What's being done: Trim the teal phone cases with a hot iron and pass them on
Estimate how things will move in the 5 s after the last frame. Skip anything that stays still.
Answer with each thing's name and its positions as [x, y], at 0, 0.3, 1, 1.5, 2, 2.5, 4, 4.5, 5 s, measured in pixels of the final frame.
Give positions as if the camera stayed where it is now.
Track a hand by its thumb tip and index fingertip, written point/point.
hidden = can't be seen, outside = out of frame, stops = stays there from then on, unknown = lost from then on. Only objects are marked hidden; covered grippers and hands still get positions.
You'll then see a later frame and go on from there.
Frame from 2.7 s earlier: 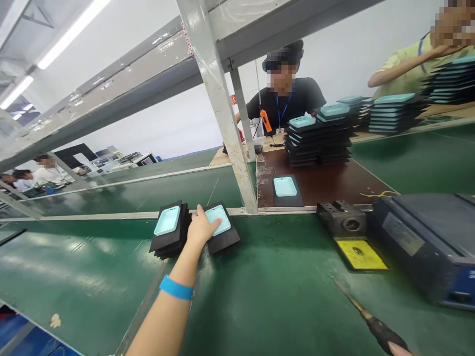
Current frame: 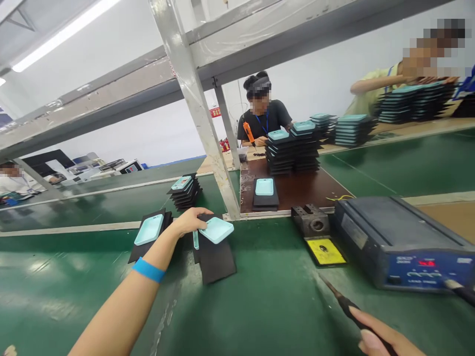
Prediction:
teal phone case: [217, 230] [285, 291] [294, 297] stops
black foam sheet: [216, 255] [278, 322] [287, 323] stops
left hand: [207, 227]/[215, 217] [261, 264]/[281, 252] [280, 274]/[286, 263] [280, 271]/[289, 259] [278, 269]/[291, 254] [278, 268]/[292, 254] [278, 260]/[286, 243] [274, 267]/[285, 246] [279, 266]/[294, 248]

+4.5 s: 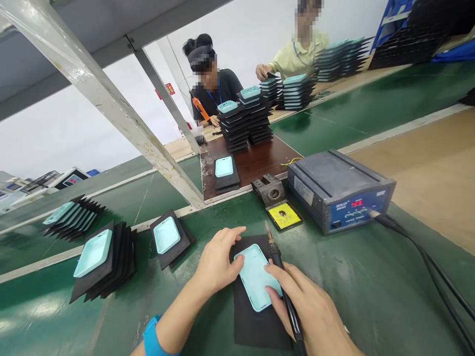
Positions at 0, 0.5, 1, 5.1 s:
teal phone case: [258, 277] [259, 280] [257, 277] [270, 325]
left hand: [239, 255]/[246, 230] [243, 251]/[255, 229] [240, 246]/[244, 240] [233, 280]/[267, 273]

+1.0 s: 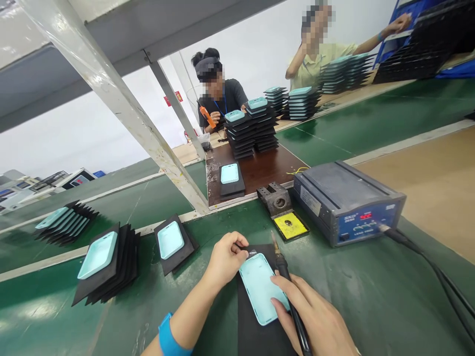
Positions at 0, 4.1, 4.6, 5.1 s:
soldering iron: [286, 280] hidden hidden [309, 291]
teal phone case: [263, 288] [279, 340] [279, 335] [264, 289]
left hand: [245, 254]/[249, 249] [241, 289]/[276, 283] [240, 286]/[272, 279] [242, 263]/[250, 244]

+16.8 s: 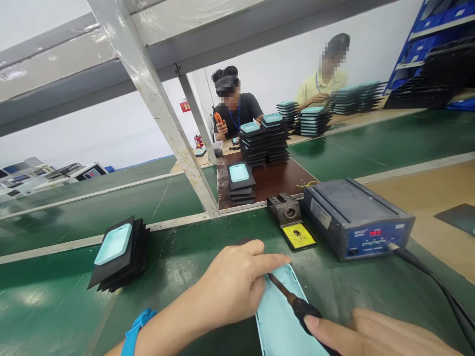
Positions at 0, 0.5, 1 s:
teal phone case: [286, 318] [282, 316] [259, 282]
black foam sheet: [243, 242] [256, 274] [266, 302]
left hand: [253, 275]/[293, 262] [248, 271]/[285, 258] [239, 267]/[242, 244]

